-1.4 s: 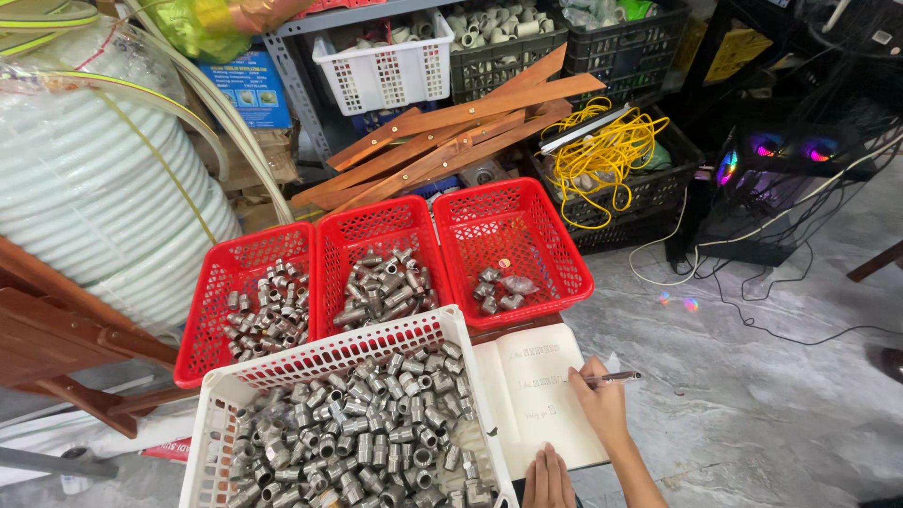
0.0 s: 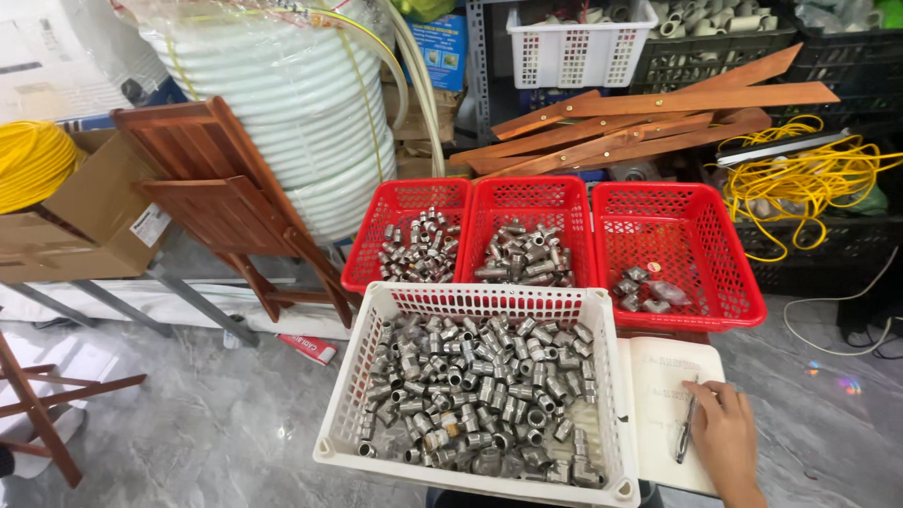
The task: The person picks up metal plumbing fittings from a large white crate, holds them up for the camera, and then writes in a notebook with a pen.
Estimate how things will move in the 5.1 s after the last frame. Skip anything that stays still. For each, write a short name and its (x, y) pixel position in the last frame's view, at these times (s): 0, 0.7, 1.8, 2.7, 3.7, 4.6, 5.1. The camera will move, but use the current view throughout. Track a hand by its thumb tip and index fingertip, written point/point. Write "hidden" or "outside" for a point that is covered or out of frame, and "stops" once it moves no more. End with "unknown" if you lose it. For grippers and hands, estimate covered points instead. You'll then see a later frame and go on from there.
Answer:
right hand: (713, 413)/(692, 386) (731, 408)/(722, 382) (528, 420)/(512, 399) (523, 449)/(525, 420) (532, 451)/(527, 429) (542, 449)/(537, 417) (547, 424)/(526, 409)

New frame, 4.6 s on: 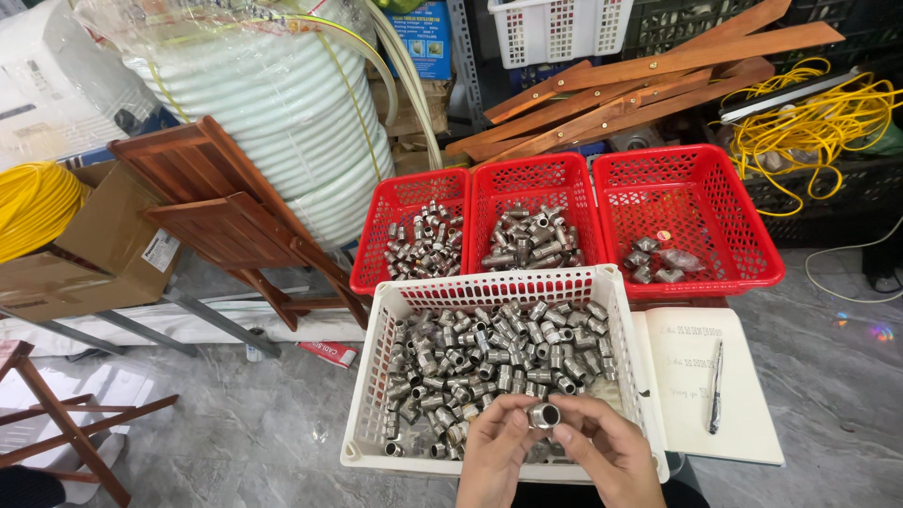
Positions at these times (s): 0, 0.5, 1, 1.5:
left hand: (526, 418)/(539, 408) (553, 432)/(539, 403) (556, 433)/(544, 406) (537, 434)/(529, 399)
right hand: (563, 438)/(555, 406) (567, 411)/(544, 399) (563, 410)/(546, 402) (566, 434)/(554, 413)

